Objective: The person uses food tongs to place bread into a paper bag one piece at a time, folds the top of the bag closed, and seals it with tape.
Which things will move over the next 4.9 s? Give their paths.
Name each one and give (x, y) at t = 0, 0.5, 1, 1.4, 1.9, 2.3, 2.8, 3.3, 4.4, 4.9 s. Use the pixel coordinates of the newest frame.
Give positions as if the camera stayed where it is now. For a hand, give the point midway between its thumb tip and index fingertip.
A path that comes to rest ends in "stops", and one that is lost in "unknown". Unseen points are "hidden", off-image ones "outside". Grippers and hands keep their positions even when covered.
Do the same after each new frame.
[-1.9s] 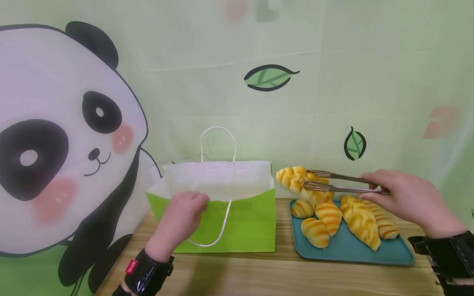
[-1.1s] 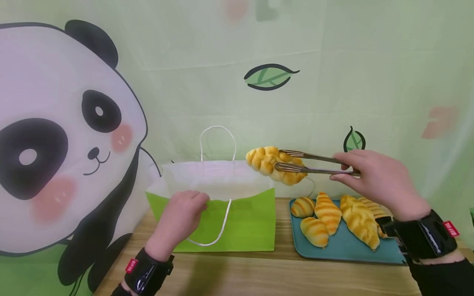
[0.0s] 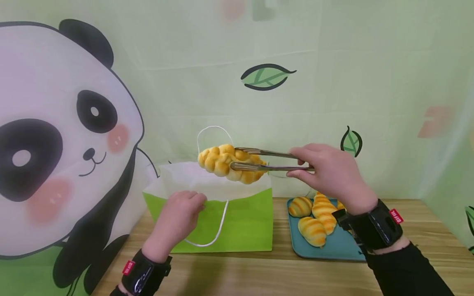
metal food tongs: (273, 162) (259, 166) (250, 171) (247, 173) (244, 169) (248, 167) (262, 166) (275, 166) (310, 175) (325, 183)
knobbly braided bread: (233, 164) (224, 168) (220, 174) (218, 176) (212, 195) hidden hidden hidden hidden hidden
right hand: (283, 165) (270, 171) (262, 174) (260, 176) (257, 173) (261, 172) (273, 173) (283, 174) (311, 183) (325, 191)

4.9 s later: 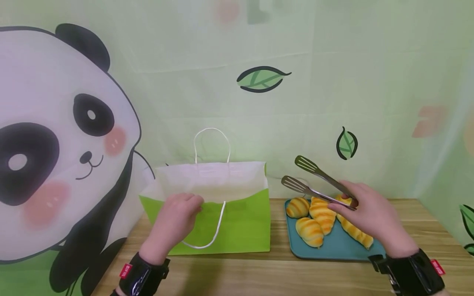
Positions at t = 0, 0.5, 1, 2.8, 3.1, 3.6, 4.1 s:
metal food tongs: (321, 184) (327, 191) (331, 209) (331, 234) stops
right hand: (320, 192) (327, 200) (330, 214) (333, 235) stops

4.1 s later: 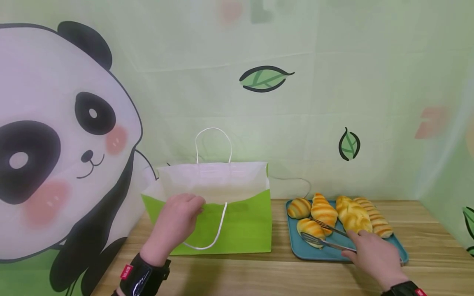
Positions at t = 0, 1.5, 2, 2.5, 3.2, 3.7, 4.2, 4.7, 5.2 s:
metal food tongs: (331, 236) (332, 237) (336, 231) (337, 223) (335, 210) (333, 200) (327, 192) (322, 183) (307, 180)
short striped croissant roll: (311, 233) (311, 233) (313, 226) (310, 215) (306, 198) (301, 187) (294, 179) (287, 172) (272, 171)
right hand: (333, 239) (334, 239) (336, 234) (338, 227) (337, 213) (334, 205) (329, 196) (325, 190) (312, 185)

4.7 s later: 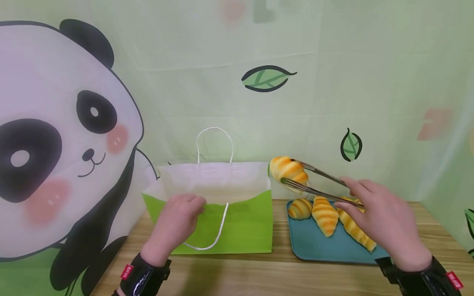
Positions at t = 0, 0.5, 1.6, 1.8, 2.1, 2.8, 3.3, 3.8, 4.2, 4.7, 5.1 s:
metal food tongs: (324, 184) (309, 181) (281, 176) (276, 175) (271, 175) (263, 179) (260, 181) (258, 182) (255, 182) (258, 179) (266, 182)
short striped croissant roll: (289, 173) (273, 172) (249, 170) (245, 171) (242, 172) (235, 177) (233, 180) (231, 180) (230, 181) (217, 200) (217, 200)
right hand: (327, 191) (314, 186) (288, 179) (285, 179) (280, 179) (272, 181) (268, 184) (266, 184) (265, 185) (270, 184) (276, 186)

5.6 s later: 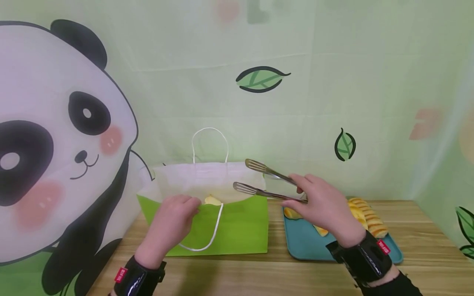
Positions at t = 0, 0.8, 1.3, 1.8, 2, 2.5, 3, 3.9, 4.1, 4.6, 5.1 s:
metal food tongs: (270, 183) (289, 184) (302, 186) (313, 188) (319, 189) (336, 192) (352, 196) (370, 207) (372, 211) (377, 217) (377, 221)
right hand: (278, 188) (294, 189) (305, 191) (314, 194) (319, 195) (334, 199) (348, 206) (366, 213) (370, 220) (373, 227) (374, 230)

